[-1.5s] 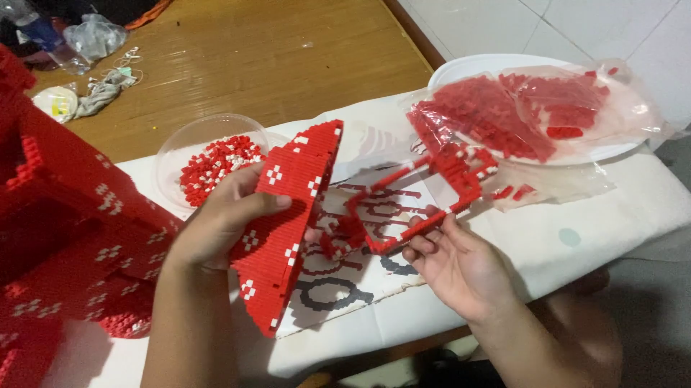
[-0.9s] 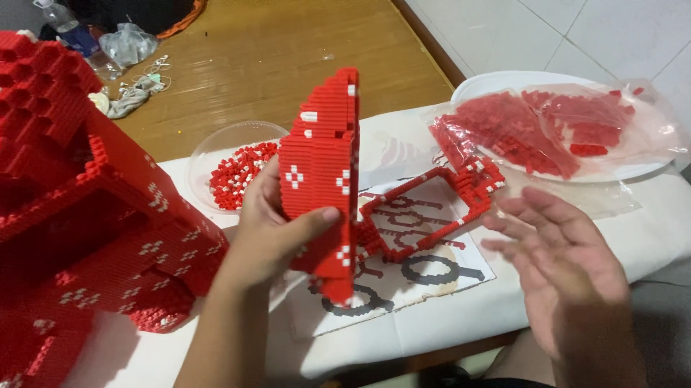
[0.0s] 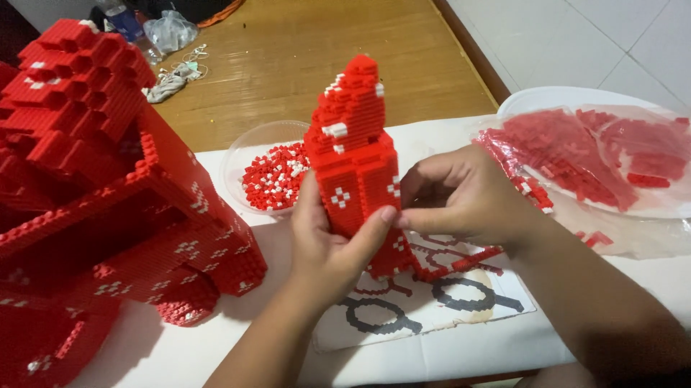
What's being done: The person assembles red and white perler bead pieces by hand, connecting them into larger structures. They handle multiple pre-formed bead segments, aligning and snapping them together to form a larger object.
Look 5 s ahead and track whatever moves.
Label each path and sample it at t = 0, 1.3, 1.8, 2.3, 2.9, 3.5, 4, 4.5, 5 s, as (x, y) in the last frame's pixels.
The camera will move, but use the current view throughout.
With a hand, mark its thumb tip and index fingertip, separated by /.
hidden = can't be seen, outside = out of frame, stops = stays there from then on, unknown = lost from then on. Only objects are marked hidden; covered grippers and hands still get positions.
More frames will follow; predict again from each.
hollow red block shell with white flowers: (354, 172) (373, 176) (371, 188) (361, 187) (341, 183) (347, 184) (361, 195) (374, 187) (384, 199)
thin red and white block outline: hidden hidden hidden hidden (397, 171) (393, 177) (392, 190) (412, 183) (413, 188)
left hand: (390, 210)/(360, 166) (416, 241)/(380, 192) (402, 222)/(377, 184) (396, 212)/(371, 174) (377, 208)/(347, 171) (378, 200)/(353, 166) (374, 180)/(358, 160) (408, 225)/(375, 166) (368, 189)/(366, 151)
right hand: (393, 223)/(397, 214) (419, 240)/(419, 230) (410, 232)/(414, 232) (399, 224)/(404, 219) (414, 215)/(433, 217) (406, 209)/(422, 207) (415, 265)/(416, 253) (435, 245)/(426, 231) (450, 289)/(457, 264)

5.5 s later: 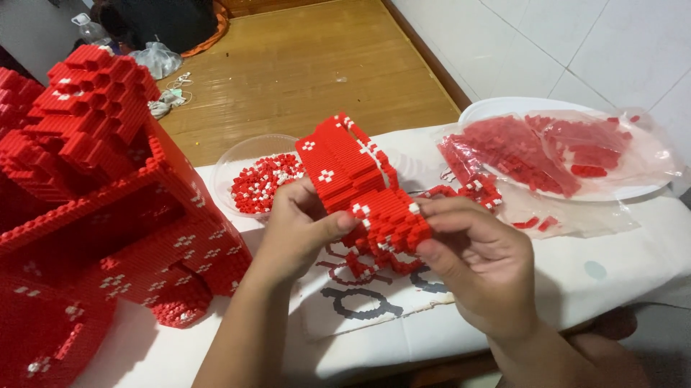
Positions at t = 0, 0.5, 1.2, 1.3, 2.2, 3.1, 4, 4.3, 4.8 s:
hollow red block shell with white flowers: (358, 192) (357, 200) (345, 186) (347, 185) (352, 187) (376, 199) (296, 125) (277, 137) (268, 154)
thin red and white block outline: (376, 162) (375, 160) hidden hidden (391, 183) (500, 157) (440, 183) (435, 186) (444, 172)
left hand: (354, 221)/(358, 198) (383, 237)/(371, 208) (382, 224)/(362, 195) (382, 222)/(366, 197) (386, 226)/(374, 189) (365, 261)/(369, 218) (294, 171)/(300, 162) (268, 177)/(277, 173) (272, 190)/(269, 182)
right hand: (423, 247)/(428, 229) (440, 223)/(417, 213) (392, 222)/(397, 221) (394, 223)/(399, 222) (392, 209)/(400, 210) (541, 167)/(533, 166) (495, 186)/(489, 184) (488, 188)/(482, 188) (491, 187)/(485, 190)

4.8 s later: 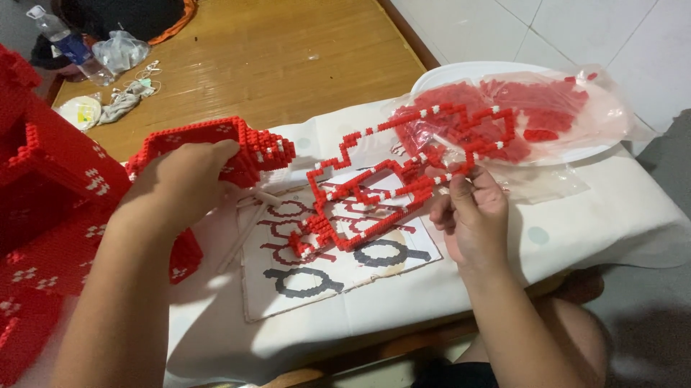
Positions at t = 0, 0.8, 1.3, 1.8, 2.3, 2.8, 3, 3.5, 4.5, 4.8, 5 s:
thin red and white block outline: (408, 157) (404, 159) (406, 156) (405, 165) (383, 186) (374, 200) (372, 200) (371, 202) (360, 213) (356, 210) (357, 201)
left hand: (224, 189)/(222, 180) (262, 190)/(222, 173) (269, 159)/(261, 137) (340, 209)/(318, 161) (330, 229)/(324, 180) (328, 254)/(319, 192) (332, 256)/(320, 190) (331, 267)/(321, 191) (321, 274)/(316, 176) (317, 264)/(317, 177) (314, 257)/(315, 166)
right hand: (457, 171)/(453, 174) (447, 177)/(447, 177) (453, 178)/(453, 174) (455, 181)/(451, 178) (479, 160)/(475, 161) (447, 178)/(446, 185) (443, 178)/(447, 185) (447, 182)/(445, 181) (456, 208)/(440, 170) (441, 209)/(433, 173) (442, 198)/(437, 164)

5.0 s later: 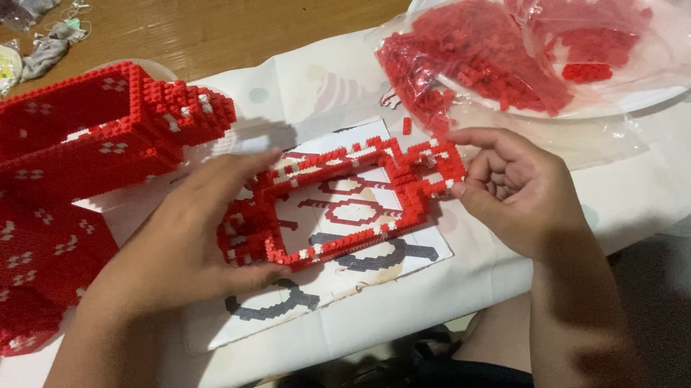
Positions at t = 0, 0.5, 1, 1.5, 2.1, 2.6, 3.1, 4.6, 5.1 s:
thin red and white block outline: (341, 198) (337, 170) (330, 145) (336, 134) (376, 90) (376, 82) (373, 97) (401, 98) (382, 101)
left hand: (285, 280)/(278, 153) (292, 241)/(189, 120) (298, 203)/(171, 105) (289, 197)/(140, 83) (211, 131)/(183, 68) (218, 124)/(200, 81) (215, 127)/(205, 90) (241, 148)/(234, 105) (309, 215)/(317, 190)
right hand: (455, 187)/(449, 140) (480, 149)/(485, 88) (464, 149)/(463, 86) (435, 151)/(459, 133) (462, 125)/(478, 113) (474, 117)/(482, 111) (538, 89)/(526, 93) (553, 73)/(556, 78) (504, 44)/(503, 53)

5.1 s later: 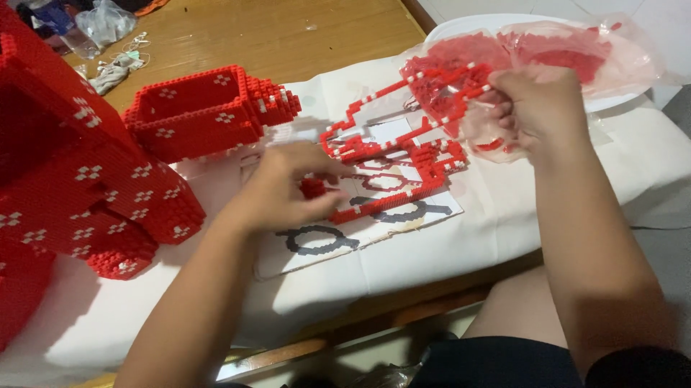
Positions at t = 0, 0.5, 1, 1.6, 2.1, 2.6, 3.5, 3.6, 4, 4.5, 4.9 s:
thick red rectangular block frame: (378, 183) (378, 180) (379, 181) (390, 195) (429, 129) (379, 102) (391, 116) (390, 117) (389, 121) (391, 118) (393, 112)
thin red and white block outline: (402, 113) (425, 122) stops
left hand: (345, 194)/(352, 176) (355, 221)/(354, 211) (360, 231)/(363, 205) (303, 139)/(337, 141) (329, 170)/(347, 151) (445, 212)/(449, 150) (441, 178)/(449, 155) (442, 180)/(453, 157) (447, 182)/(449, 180) (431, 184)/(430, 174) (421, 166)/(433, 161)
right hand: (491, 78)/(491, 85) (482, 133)/(485, 114) (428, 196)/(421, 187) (489, 177)/(480, 176) (492, 186)/(518, 165) (475, 181)/(484, 160) (468, 178)/(457, 153) (470, 177)/(458, 155) (475, 177)/(465, 156) (448, 194)/(439, 150) (446, 179)/(445, 164)

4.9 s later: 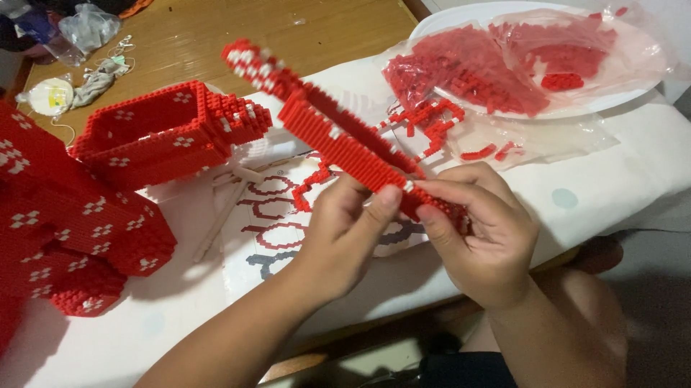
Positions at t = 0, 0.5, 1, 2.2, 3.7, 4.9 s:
thick red rectangular block frame: (348, 142) (389, 141) (375, 162) (405, 168) (409, 165) (391, 149)
left hand: (393, 194)/(409, 183) (402, 206)/(399, 191) (385, 209)/(387, 169) (385, 184)/(386, 176) (383, 185)/(388, 162) (413, 215)/(408, 168)
right hand: (425, 203)/(423, 186) (423, 214)/(432, 191) (432, 216)/(434, 204) (439, 227)/(445, 179) (416, 230)/(420, 206) (394, 202)/(412, 202)

